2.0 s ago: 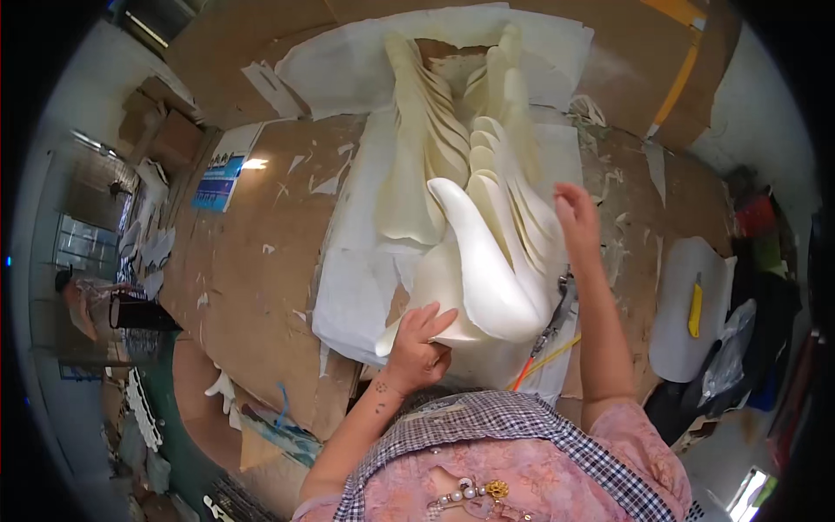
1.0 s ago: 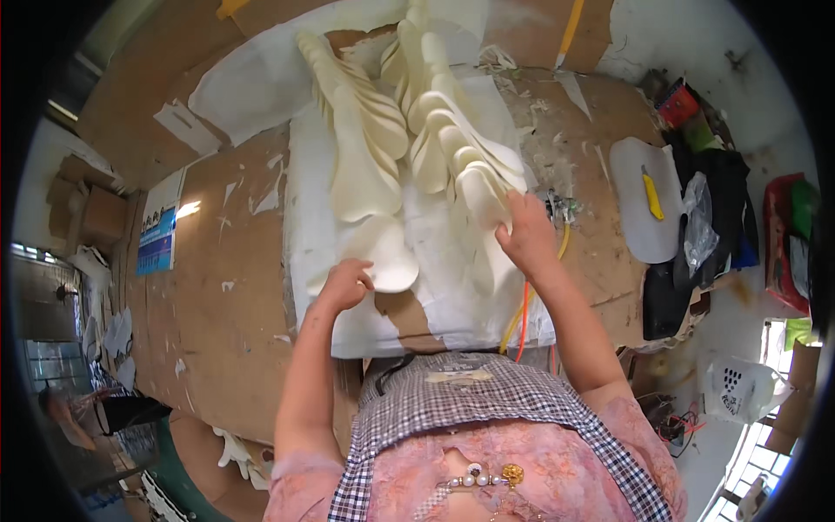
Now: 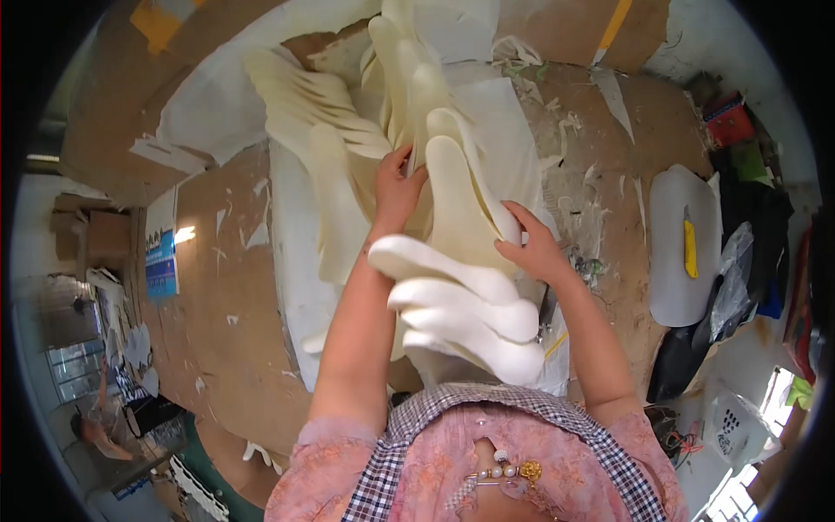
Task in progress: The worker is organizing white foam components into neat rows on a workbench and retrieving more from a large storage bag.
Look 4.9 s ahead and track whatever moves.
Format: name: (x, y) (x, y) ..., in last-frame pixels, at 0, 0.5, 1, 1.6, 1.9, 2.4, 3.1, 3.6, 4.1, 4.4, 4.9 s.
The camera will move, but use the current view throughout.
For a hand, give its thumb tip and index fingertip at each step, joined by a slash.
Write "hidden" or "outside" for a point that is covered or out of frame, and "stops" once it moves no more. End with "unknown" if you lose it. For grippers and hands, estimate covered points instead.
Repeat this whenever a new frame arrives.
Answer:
metal spray gun: (584, 270) (576, 264) (571, 259) (461, 477) (459, 510) (451, 491) outside outside outside outside outside
bunch of white foam saddle pads: (317, 343) (373, 313) (355, 317) (355, 296) (357, 293) (307, 313) (328, 245) (339, 238) (357, 367) (385, 343) (281, 365)
left hand: (421, 163)/(404, 142) (356, 314)/(351, 326) (347, 307)/(326, 294) (352, 307)/(343, 281) (355, 304)/(344, 279) (316, 327)/(306, 305) (328, 253)/(323, 231) (355, 259)/(342, 243) (347, 357)/(363, 329) (395, 353)/(389, 319) (305, 364)/(307, 343)
right hand: (499, 247)/(504, 202) (562, 302)/(573, 282) (553, 286)/(579, 247) (459, 488)/(457, 457) (445, 513)/(453, 494) (438, 500)/(454, 474) outside outside outside outside outside/(517, 513)

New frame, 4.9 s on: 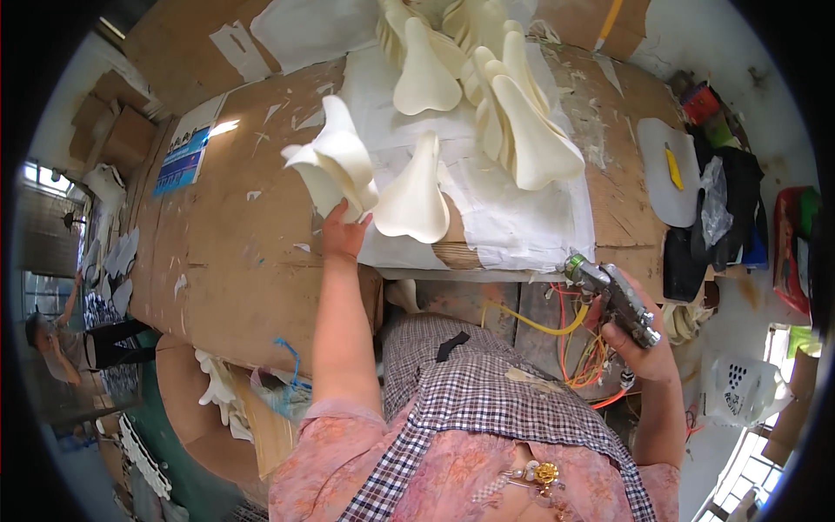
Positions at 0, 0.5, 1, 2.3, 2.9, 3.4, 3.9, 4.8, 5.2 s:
metal spray gun: (616, 298) (622, 243) (523, 229) (671, 295) (697, 254) (692, 269) (682, 272) (677, 250) (660, 255)
bunch of white foam saddle pads: (335, 163) (385, 178) (292, 212) hidden hidden hidden hidden hidden hidden
stack of white foam saddle pads: (528, 130) (528, 130) (528, 130) (541, 122) (458, 145) (548, 131) (546, 130) (509, 117) (497, 132)
left hand: (342, 200)/(346, 190) (379, 213)/(385, 205) (294, 263)/(291, 253) (516, 160)/(509, 158) (420, 176)/(416, 173) (510, 147)/(505, 133) (516, 150)/(504, 129) (483, 135)/(479, 120) (468, 150)/(454, 136)
right hand: (602, 331)/(610, 270) (600, 270)/(609, 217) (510, 261)/(517, 204) (656, 317)/(667, 273) (684, 274)/(696, 228) (686, 296)/(691, 250) (674, 296)/(678, 252) (665, 271)/(670, 229) (652, 273)/(660, 235)

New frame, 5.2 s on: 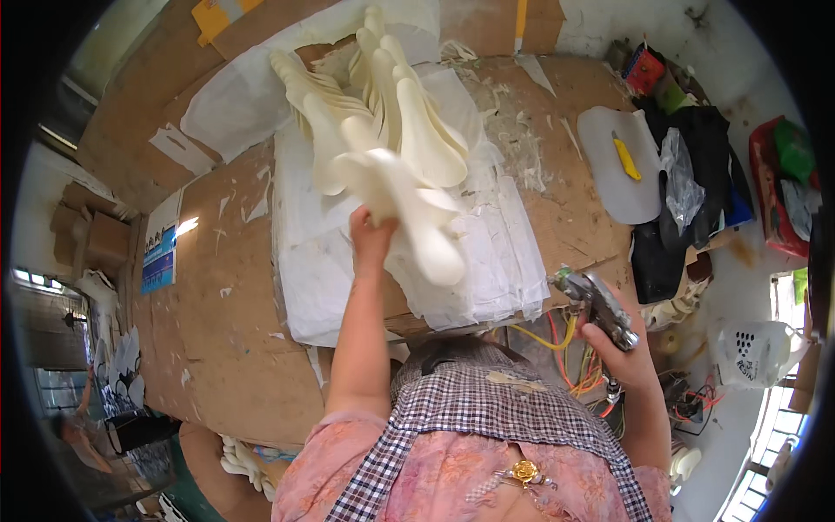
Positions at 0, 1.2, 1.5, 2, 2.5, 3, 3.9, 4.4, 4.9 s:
metal spray gun: (599, 305) (501, 268) (480, 312) (665, 315) (694, 278) (717, 213) (708, 214) (688, 192) (685, 228)
stack of white foam saddle pads: (404, 206) (323, 275) (189, 458) hidden hidden hidden hidden hidden hidden
bunch of white foam saddle pads: (428, 137) (428, 137) (428, 137) (428, 137) (479, 130) (391, 186) (470, 155) (396, 172) (399, 119)
left hand: (393, 219)/(377, 207) (320, 292)/(315, 287) (206, 467)/(211, 472) (293, 261)/(281, 251) (467, 149)/(446, 139) (370, 212)/(363, 192) (445, 165)/(447, 147) (371, 199)/(371, 179) (369, 132)/(375, 119)
right hand: (589, 331)/(598, 279) (498, 292)/(491, 251) (478, 343)/(459, 300) (644, 348)/(662, 282) (686, 307)/(686, 247) (708, 246)/(706, 181) (706, 242)/(697, 192) (678, 215)/(665, 172) (679, 255)/(674, 202)

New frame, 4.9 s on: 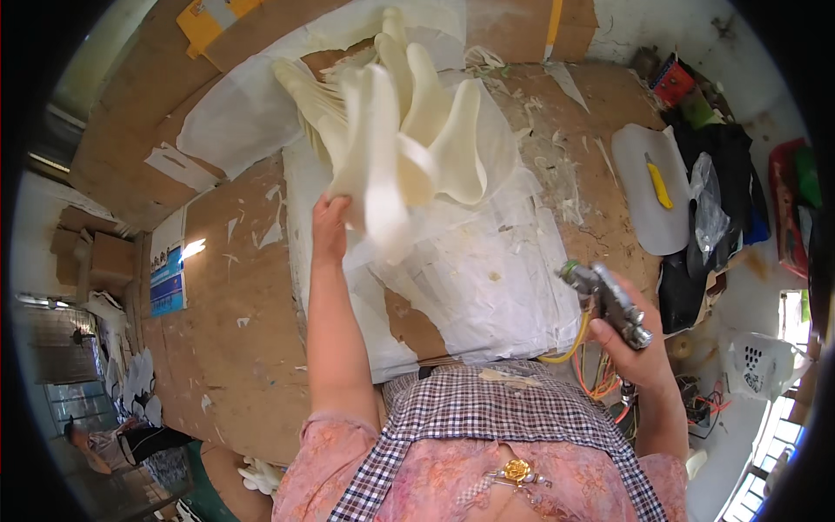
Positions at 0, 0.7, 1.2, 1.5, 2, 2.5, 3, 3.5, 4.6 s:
metal spray gun: (608, 301) (552, 278) (481, 302) (562, 313) (568, 286) (608, 268) (619, 250) (628, 240) (595, 231)
bunch of white foam saddle pads: (378, 163) (350, 238) (199, 514) hidden hidden hidden hidden hidden hidden
bunch of white foam saddle pads: (360, 178) (360, 178) (360, 178) (360, 178) (337, 195) (350, 159) (380, 154) (475, 90) (463, 76)
left hand: (348, 199)/(352, 183) (337, 271)/(329, 248) (224, 479)/(226, 487) (309, 266)/(290, 245) (333, 227)/(327, 209) (355, 189)/(350, 174) (378, 184)/(366, 177) (455, 118)/(444, 113) (457, 98)/(450, 99)
right hand: (596, 327)/(603, 275) (542, 303)/(540, 266) (484, 339)/(465, 279) (550, 348)/(551, 287) (555, 323)/(562, 260) (591, 299)/(603, 240) (604, 277)/(612, 225) (615, 262)/(622, 218) (586, 257)/(593, 213)

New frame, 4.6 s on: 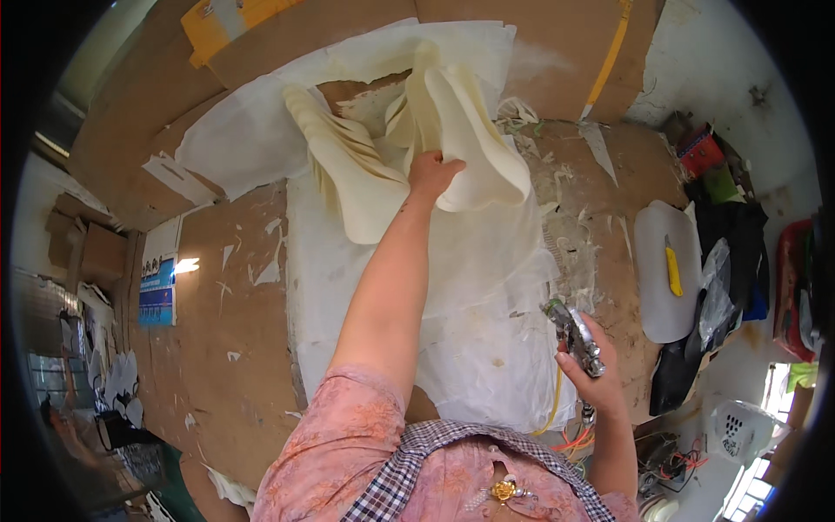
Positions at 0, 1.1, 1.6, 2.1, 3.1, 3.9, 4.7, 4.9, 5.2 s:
metal spray gun: (575, 335) (597, 384) (633, 372) (660, 347) (674, 315) (658, 318) (623, 315) (673, 314) (621, 312)
bunch of white foam saddle pads: (365, 196) (365, 196) (415, 202) (456, 150) (338, 164) (503, 109) (389, 112) (288, 158) (374, 137)
left hand: (466, 165)/(458, 163) (256, 384)/(257, 380) (410, 229)/(393, 223) (432, 185)/(421, 179) (307, 172)/(284, 158) (492, 132)/(474, 116) (374, 130)/(355, 112) (270, 169)/(277, 154) (355, 150)/(342, 125)
right hand: (562, 359)/(578, 317) (582, 412)/(590, 358) (613, 397)/(635, 338) (642, 365)/(655, 320) (652, 339)/(673, 286) (645, 344)/(659, 296) (610, 338)/(624, 296) (649, 344)/(672, 290) (609, 336)/(625, 292)

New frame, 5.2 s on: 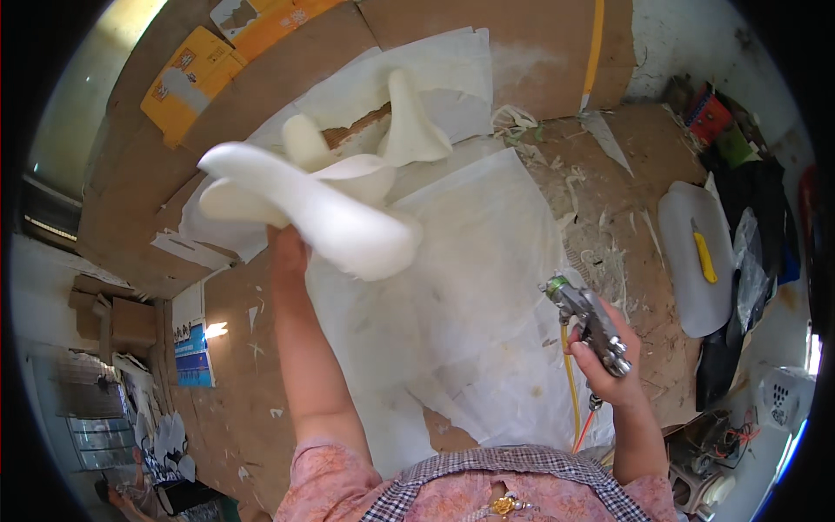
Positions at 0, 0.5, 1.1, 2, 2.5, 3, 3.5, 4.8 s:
metal spray gun: (590, 324) (614, 304) (575, 317) (661, 340) (652, 371) (669, 388) (672, 339) (626, 282)
bunch of white foam saddle pads: (311, 202) (429, 101) (299, 332) hidden hidden hidden hidden hidden
white foam saddle pad: (411, 125) (411, 125) (411, 125) (411, 125) (465, 229) (474, 282) (457, 321) (388, 261)
left hand: (306, 212)/(293, 190) (415, 107)/(408, 98) (271, 345)/(270, 316) (416, 228)/(408, 209) (426, 247)/(421, 242) (436, 285)/(430, 281) (441, 340)/(441, 319) (382, 291)/(373, 273)
right hand: (578, 352)/(593, 300) (601, 336)/(613, 281) (569, 342)/(566, 305) (650, 372)/(659, 318) (645, 403)/(643, 353) (662, 416)/(667, 364) (661, 372)/(664, 312) (620, 317)/(618, 262)

